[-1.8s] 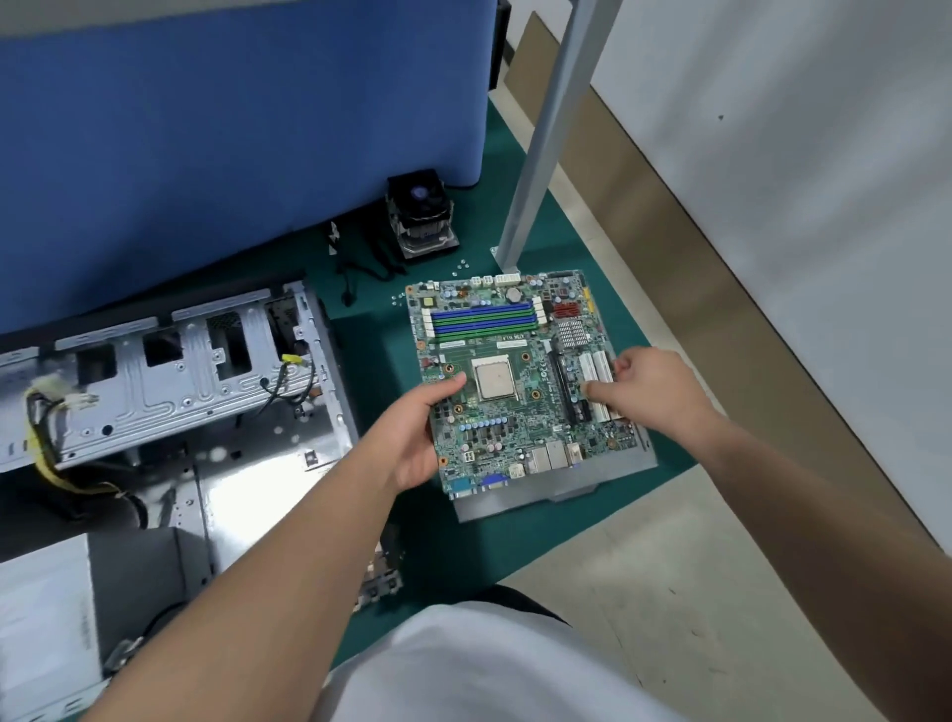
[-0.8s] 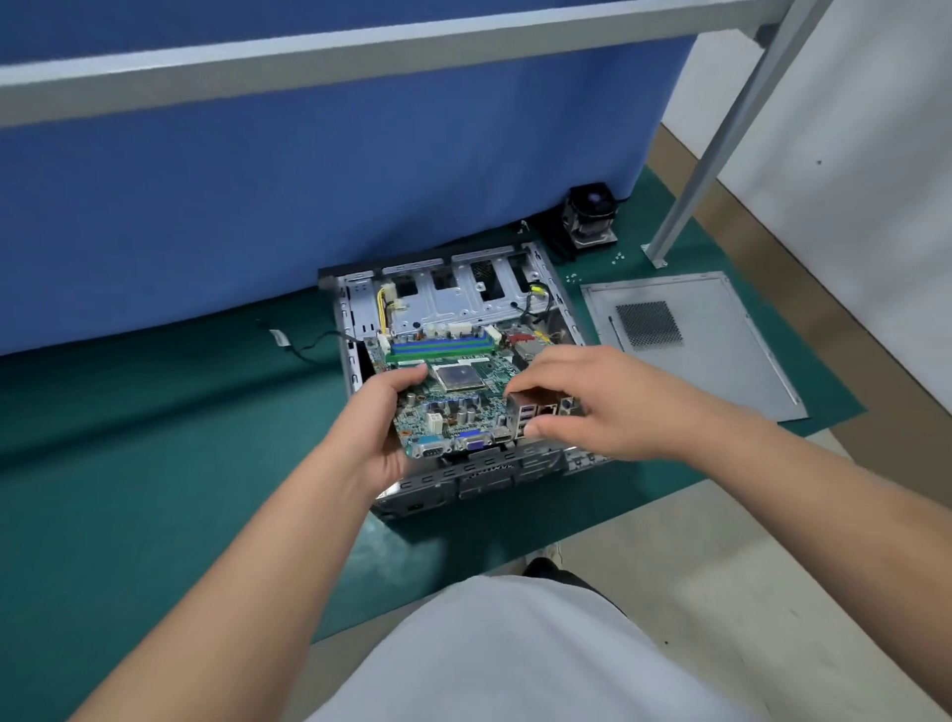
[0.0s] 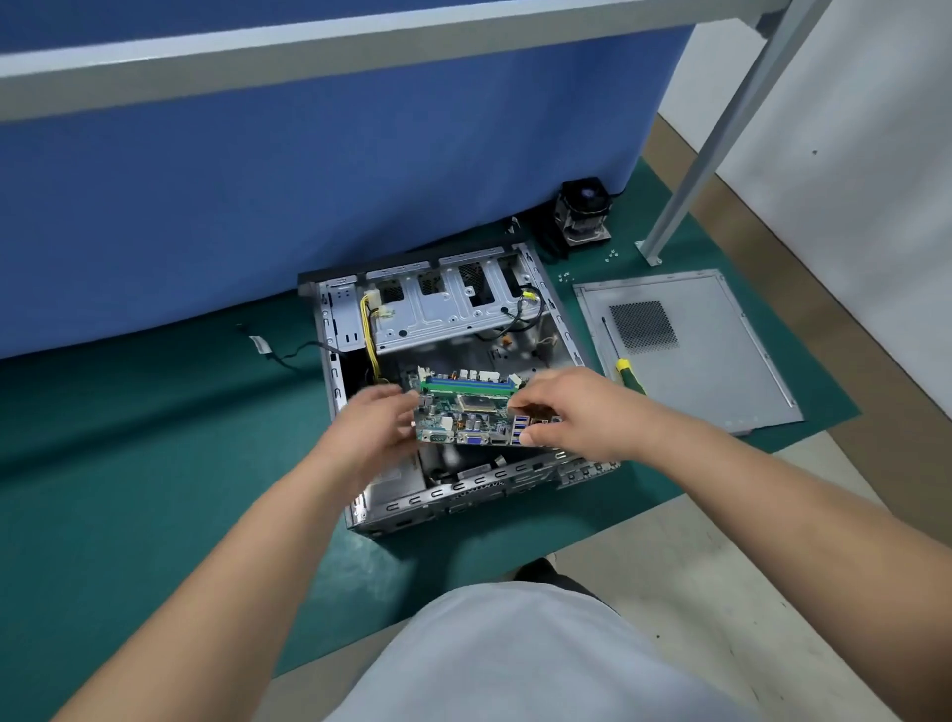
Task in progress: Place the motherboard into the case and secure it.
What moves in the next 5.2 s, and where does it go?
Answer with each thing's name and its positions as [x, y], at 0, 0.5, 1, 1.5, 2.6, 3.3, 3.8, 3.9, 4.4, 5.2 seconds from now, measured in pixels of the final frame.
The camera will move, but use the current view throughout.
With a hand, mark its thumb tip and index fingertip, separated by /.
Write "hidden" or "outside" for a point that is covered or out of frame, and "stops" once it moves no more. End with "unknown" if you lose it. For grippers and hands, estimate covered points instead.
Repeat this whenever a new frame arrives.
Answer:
left hand: [409, 394]/[403, 389] [388, 369]/[389, 337] [383, 373]/[388, 337] [382, 376]/[389, 337] stops
right hand: [518, 434]/[508, 407] [499, 423]/[491, 400] [509, 431]/[495, 410] [506, 447]/[496, 427] [515, 465]/[494, 451] [546, 413]/[528, 393] [542, 397]/[537, 399] [543, 398]/[537, 399] [539, 400]/[540, 399] [545, 405]/[544, 405]

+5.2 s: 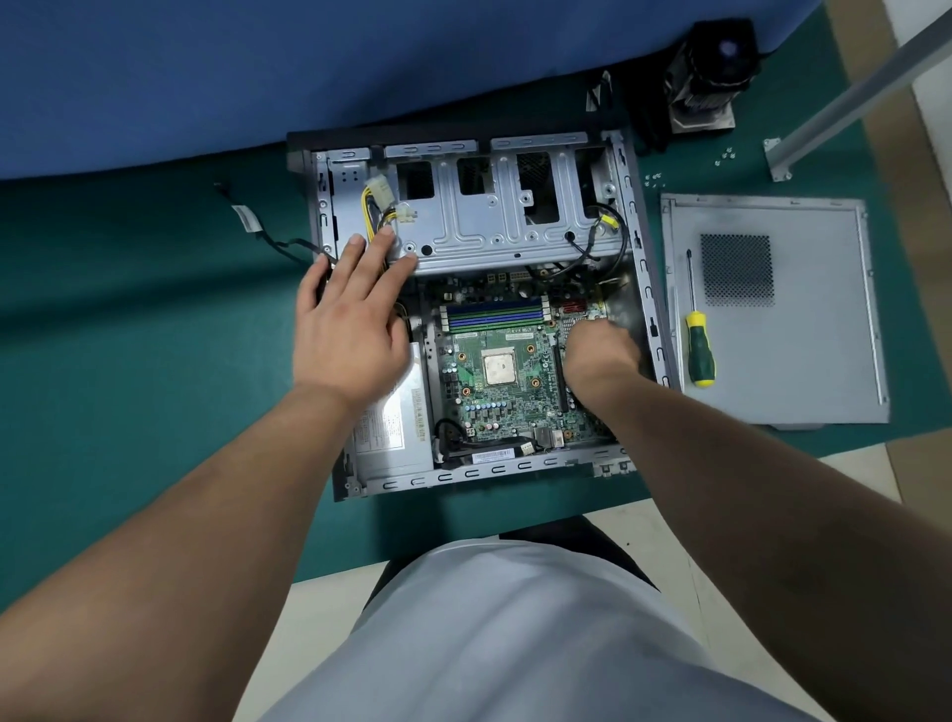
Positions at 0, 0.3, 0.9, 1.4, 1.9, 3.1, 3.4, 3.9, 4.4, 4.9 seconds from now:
left hand: [391, 317]/[407, 255] [391, 318]/[407, 255] [390, 316]/[406, 254] [390, 316]/[406, 254] [390, 316]/[407, 255] [392, 314]/[407, 254] [393, 316]/[408, 255] [394, 316]/[407, 255] [397, 317]/[410, 258] [413, 314]/[468, 247]
right hand: [591, 361]/[590, 363] [600, 363]/[594, 360] [553, 316]/[546, 319] [531, 333]/[532, 303] [458, 335]/[448, 314] [543, 316]/[559, 336] [551, 321]/[554, 330] [511, 385]/[492, 351] [507, 394]/[487, 356] [610, 355]/[604, 341]

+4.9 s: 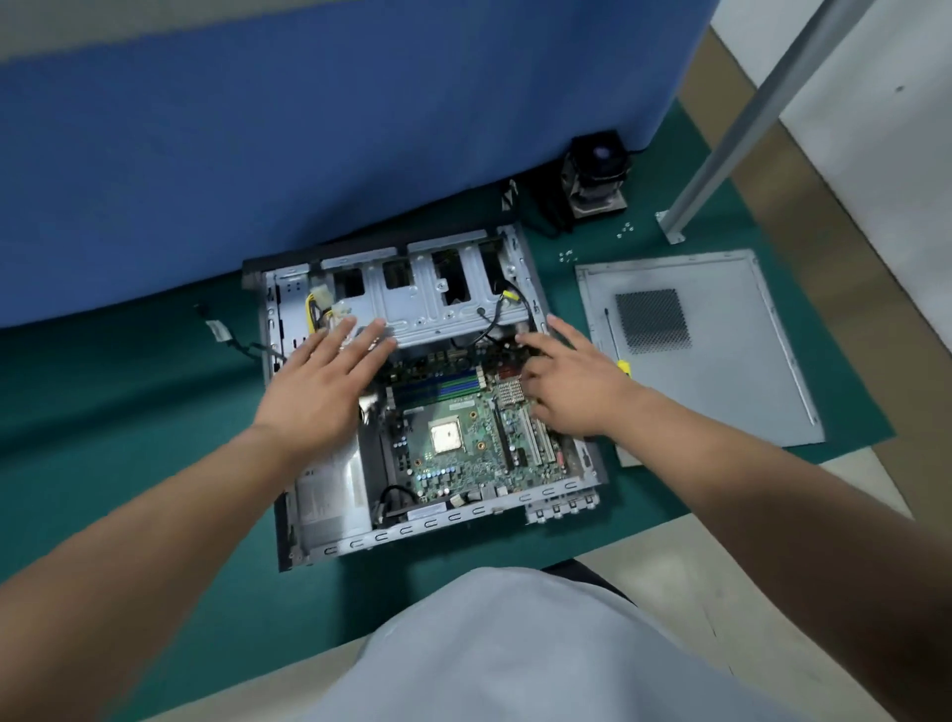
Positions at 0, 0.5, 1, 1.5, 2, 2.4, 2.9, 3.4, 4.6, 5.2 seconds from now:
green and yellow screwdriver: [623, 366] [623, 366] [623, 366] [623, 366] [623, 366] [623, 366] [623, 366] [623, 366] [618, 338] [494, 377]
small silver screw: hidden hidden hidden hidden [573, 255] [582, 252] [546, 292] [511, 339] [496, 356] [395, 382]
left hand: [349, 391]/[387, 329] [352, 360]/[419, 288] [407, 343]/[420, 302] [474, 257]/[459, 226] [466, 262]/[453, 229] [465, 264]/[452, 230] [496, 272]/[501, 255] [505, 347]/[507, 338] [486, 360]/[486, 351] [397, 386]/[397, 377]
right hand: [526, 406]/[525, 395] [551, 413]/[548, 423] [546, 414]/[530, 417] [607, 272]/[597, 271] [581, 257]/[572, 256] [585, 256]/[577, 257] [550, 299]/[542, 295] [505, 343]/[504, 352] [627, 371]/[628, 357] [543, 373]/[536, 348]

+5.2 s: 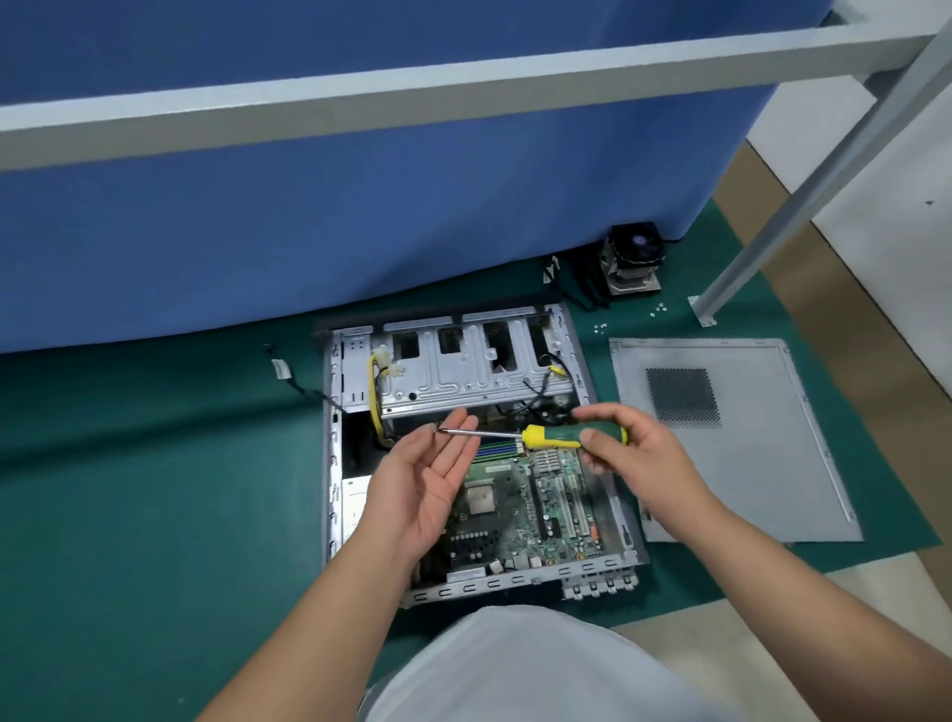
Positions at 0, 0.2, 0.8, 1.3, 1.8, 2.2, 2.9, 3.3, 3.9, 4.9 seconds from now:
green and yellow screwdriver: [531, 436] [511, 432] [495, 429] [500, 419] [465, 430] [437, 446] [423, 447] [417, 450] stops
small silver screw: [439, 430] [419, 431] [405, 431] [406, 425] [411, 462] [404, 474] hidden hidden hidden hidden
left hand: [440, 435]/[441, 426] [419, 439]/[420, 424] [408, 441]/[414, 425] [402, 453]/[413, 431] [377, 448]/[385, 410] [375, 452]/[378, 411] [373, 455]/[377, 412] [374, 455]/[376, 411] [377, 455]/[381, 420] [389, 514]/[385, 468]
right hand: [579, 437]/[574, 413] [569, 439]/[566, 408] [545, 428]/[547, 405] [551, 409]/[551, 395] [481, 413]/[481, 389] [436, 437]/[433, 406] [415, 444]/[412, 414] [405, 446]/[400, 416] [391, 429]/[409, 408] [410, 439]/[406, 428]

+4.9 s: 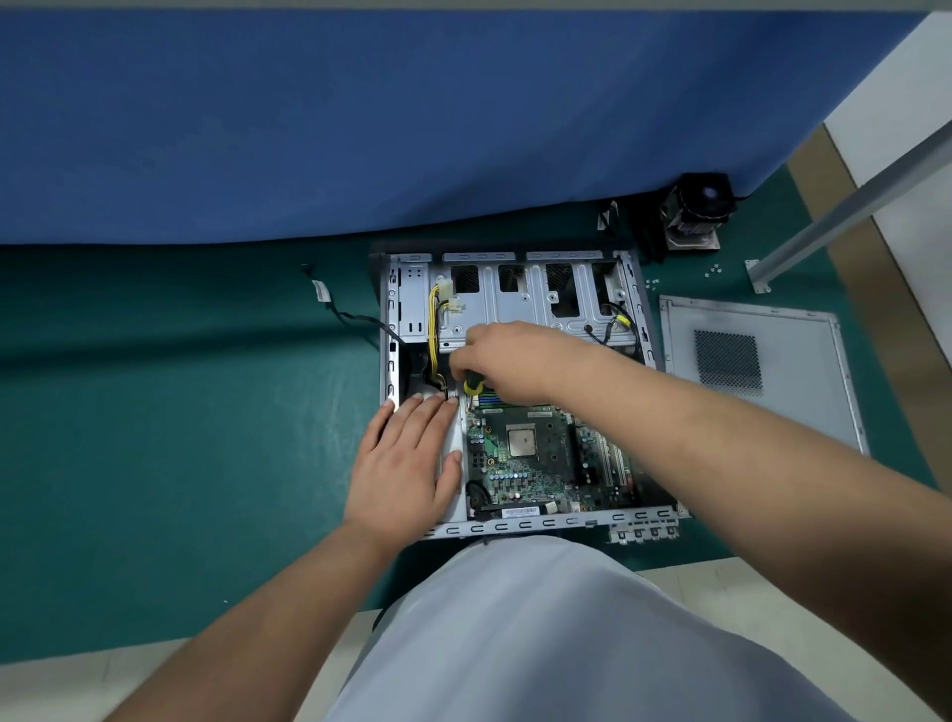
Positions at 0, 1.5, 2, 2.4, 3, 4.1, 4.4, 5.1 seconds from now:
green and yellow screwdriver: [473, 386] [472, 383] [474, 388] [475, 388] [474, 389] [690, 365] [734, 338] [656, 276]
left hand: [449, 448]/[444, 402] [450, 447]/[444, 403] [450, 448]/[444, 404] [450, 449]/[444, 405] [451, 448]/[446, 404] [701, 340]/[700, 356] [629, 288]/[630, 258] [573, 303]/[577, 268]
right hand: [475, 375]/[469, 364] [472, 369]/[473, 357] [452, 369]/[481, 355] [462, 369]/[471, 344] [455, 364]/[478, 353] [665, 402]/[667, 385] [707, 351]/[706, 357] [650, 285]/[650, 285]

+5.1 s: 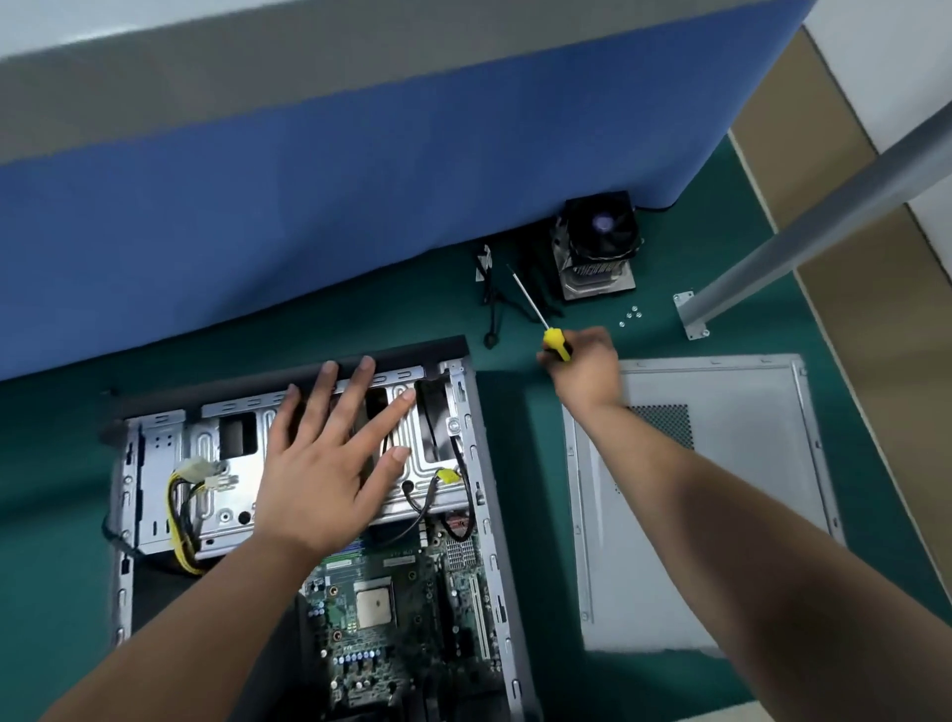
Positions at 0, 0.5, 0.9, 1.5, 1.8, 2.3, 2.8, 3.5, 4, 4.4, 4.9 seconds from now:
green and yellow screwdriver: [553, 339] [556, 339] [588, 419] [410, 635] [368, 680] [337, 702] outside outside outside [308, 682] [344, 657]
small silver screw: hidden hidden [538, 441] [343, 657] [297, 705] [239, 611] [195, 631] [171, 660] [162, 694] [181, 660] [214, 655]
left hand: [392, 445]/[398, 392] [394, 443]/[400, 389] [398, 448]/[403, 393] [335, 665]/[348, 650] [288, 721]/[313, 700] [241, 627]/[239, 624] [199, 642]/[239, 618] [175, 667]/[208, 645] [194, 653]/[220, 649] [202, 638]/[234, 627] [224, 701]/[233, 692]
right hand: [544, 354]/[549, 350] [551, 349]/[555, 349] [545, 441]/[543, 445] [338, 669]/[350, 665] [294, 712]/[311, 703] outside outside outside outside [372, 711]/[395, 667] [411, 678]/[432, 644]

